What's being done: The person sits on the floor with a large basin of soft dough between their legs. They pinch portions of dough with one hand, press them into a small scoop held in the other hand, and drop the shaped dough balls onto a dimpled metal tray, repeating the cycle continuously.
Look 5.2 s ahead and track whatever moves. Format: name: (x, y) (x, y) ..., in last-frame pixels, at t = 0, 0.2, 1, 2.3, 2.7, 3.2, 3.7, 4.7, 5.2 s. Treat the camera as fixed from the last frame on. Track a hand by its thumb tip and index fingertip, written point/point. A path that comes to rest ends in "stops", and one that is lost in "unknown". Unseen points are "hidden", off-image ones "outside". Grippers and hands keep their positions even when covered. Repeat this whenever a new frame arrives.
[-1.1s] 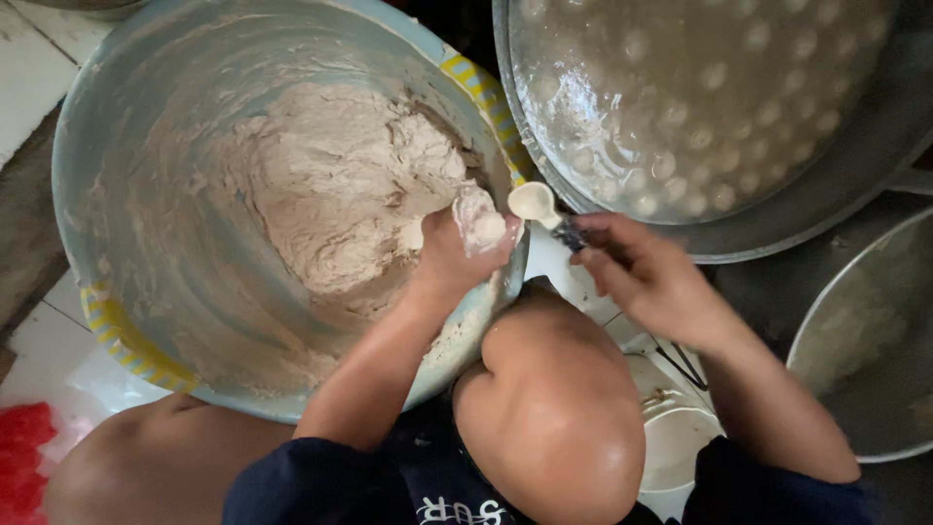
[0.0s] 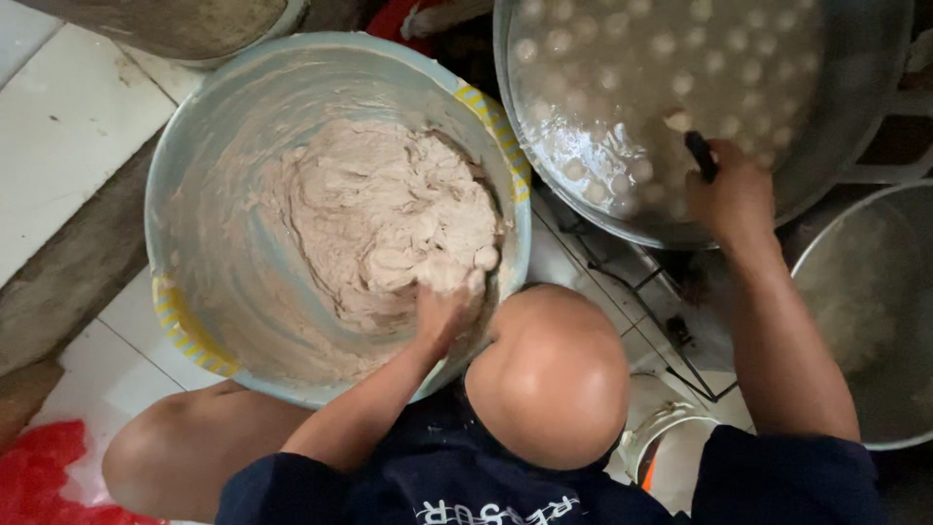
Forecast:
small scoop with black handle: (691, 140) (698, 139) (536, 235) (626, 195) (587, 218) (560, 225) (701, 159) (606, 188) (530, 239)
mass of soft beige dough: (391, 216) (389, 216) (375, 209) (381, 211) (376, 211) (371, 213) (378, 214) (372, 216) (368, 217)
left hand: (472, 291)/(470, 279) (485, 244)/(481, 240) (505, 235)/(488, 226) (499, 216)/(474, 211) (512, 227)/(499, 226) (495, 215)/(472, 203) (490, 211)/(476, 208) (499, 218)/(489, 217) (520, 243)/(515, 234)
right hand: (693, 171)/(709, 138) (695, 177)/(716, 153) (572, 267)/(553, 246) (641, 243)/(644, 204) (613, 253)/(609, 222) (590, 256)/(573, 229) (696, 188)/(706, 159) (629, 218)/(631, 180) (558, 269)/(548, 236)

